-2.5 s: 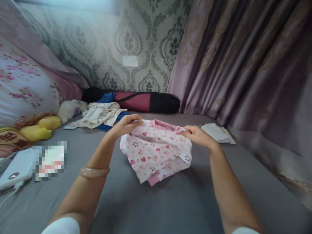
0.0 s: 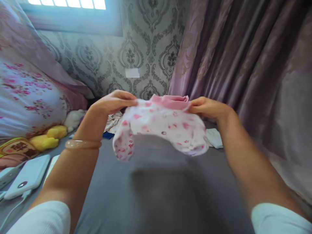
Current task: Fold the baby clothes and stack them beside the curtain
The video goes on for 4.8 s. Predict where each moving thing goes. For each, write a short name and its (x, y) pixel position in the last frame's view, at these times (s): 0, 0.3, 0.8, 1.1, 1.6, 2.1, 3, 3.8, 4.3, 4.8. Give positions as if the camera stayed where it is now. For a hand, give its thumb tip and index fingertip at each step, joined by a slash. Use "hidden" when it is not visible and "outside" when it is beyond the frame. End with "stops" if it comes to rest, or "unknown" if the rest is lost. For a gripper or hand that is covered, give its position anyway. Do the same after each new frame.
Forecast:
white baby shirt with pink hearts: (160, 122) (155, 115) (157, 125) (158, 125) (162, 131) (155, 162) (155, 158) (155, 159) (156, 155) (157, 156)
left hand: (135, 97)/(136, 102) (134, 97)/(135, 98) (132, 95)/(134, 94) (133, 92)/(135, 92) (108, 93)/(109, 83) (134, 122)/(133, 120) (141, 129)/(139, 131) (137, 131)/(135, 129) (132, 159)/(127, 164) (138, 163)/(132, 169)
right hand: (185, 104)/(185, 110) (182, 96)/(182, 98) (186, 97)/(187, 99) (196, 93)/(194, 96) (220, 105)/(217, 102) (185, 124)/(185, 123) (172, 131)/(174, 131) (176, 132)/(178, 131) (181, 159)/(185, 167) (180, 168)/(185, 173)

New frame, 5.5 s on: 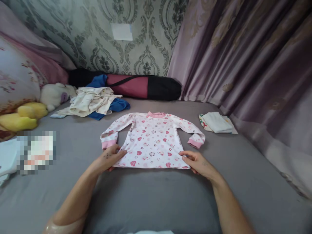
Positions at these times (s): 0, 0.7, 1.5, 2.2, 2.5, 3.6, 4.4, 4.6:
left hand: (130, 151)/(123, 154) (127, 151)/(120, 159) (127, 149)/(121, 157) (110, 136)/(109, 139) (106, 137)/(101, 137) unknown
right hand: (182, 157)/(179, 155) (200, 136)/(199, 135) (199, 126)/(200, 123) (154, 116)/(152, 116) (144, 113)/(142, 114) (140, 114)/(142, 113) (162, 121)/(167, 115) (167, 117)/(168, 114)

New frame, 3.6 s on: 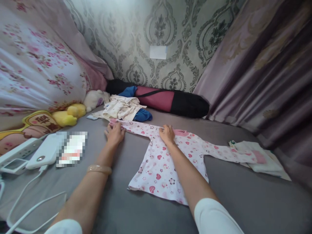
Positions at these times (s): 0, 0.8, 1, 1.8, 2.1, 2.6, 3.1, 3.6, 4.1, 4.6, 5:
white baby shirt with pink hearts: (169, 162) (171, 164) (172, 162) (175, 165) (174, 164) (176, 165) (174, 164) (178, 166) stops
right hand: (161, 128)/(163, 128) (184, 141)/(190, 135) (191, 138)/(191, 134) (205, 191)/(210, 201) (206, 194)/(210, 207) (211, 203)/(207, 195) (213, 207)/(210, 209) (213, 209)/(209, 209) (172, 178)/(170, 163) (193, 180)/(195, 165) (228, 161)/(223, 157)

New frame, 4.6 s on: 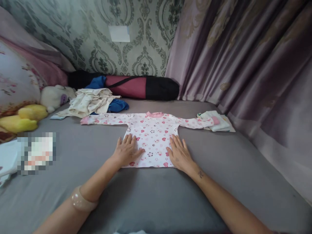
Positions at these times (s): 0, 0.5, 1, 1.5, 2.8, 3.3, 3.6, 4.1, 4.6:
white baby shirt with pink hearts: (152, 139) (152, 139) (151, 141) (152, 140) (151, 141) (147, 141) stops
left hand: (143, 150)/(136, 138) (157, 140)/(155, 135) (158, 135)/(156, 134) (167, 124)/(166, 126) (151, 88)/(154, 88) unknown
right hand: (167, 148)/(169, 137) (193, 127)/(190, 125) (211, 121)/(208, 125) (206, 119)/(206, 120) (181, 162)/(179, 162) (177, 166)/(167, 164) (175, 166)/(169, 166) (163, 119)/(163, 114) (157, 121)/(162, 116)

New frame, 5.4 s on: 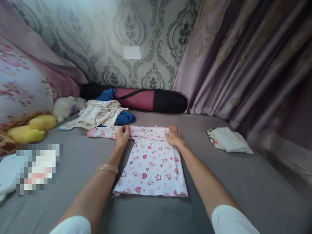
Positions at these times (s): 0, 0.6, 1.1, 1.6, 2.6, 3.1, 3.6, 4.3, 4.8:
white baby shirt with pink hearts: (152, 160) (153, 161) (152, 161) (152, 159) (151, 158) (152, 160) (157, 161) stops
left hand: (129, 127)/(129, 129) (127, 126)/(129, 127) (127, 128)/(127, 129) (127, 129)/(127, 129) (128, 128)/(126, 129) (129, 128)/(127, 129) (144, 119)/(141, 119) (183, 183)/(186, 186) (182, 182)/(183, 184)
right hand: (167, 133)/(169, 126) (143, 137)/(144, 129) unknown

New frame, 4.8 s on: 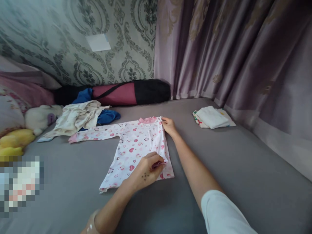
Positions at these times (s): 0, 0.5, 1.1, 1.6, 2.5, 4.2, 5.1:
left hand: (164, 165)/(165, 167) (165, 167)/(166, 172) (167, 173)/(165, 155) (133, 147)/(134, 141) (117, 160)/(115, 165) (115, 162)/(115, 166) (123, 161)/(125, 161)
right hand: (161, 123)/(160, 118) (161, 123)/(159, 119) (152, 127)/(155, 120) (143, 134)/(146, 126) (144, 158)/(149, 146) (85, 122)/(87, 126) (160, 105)/(151, 103)

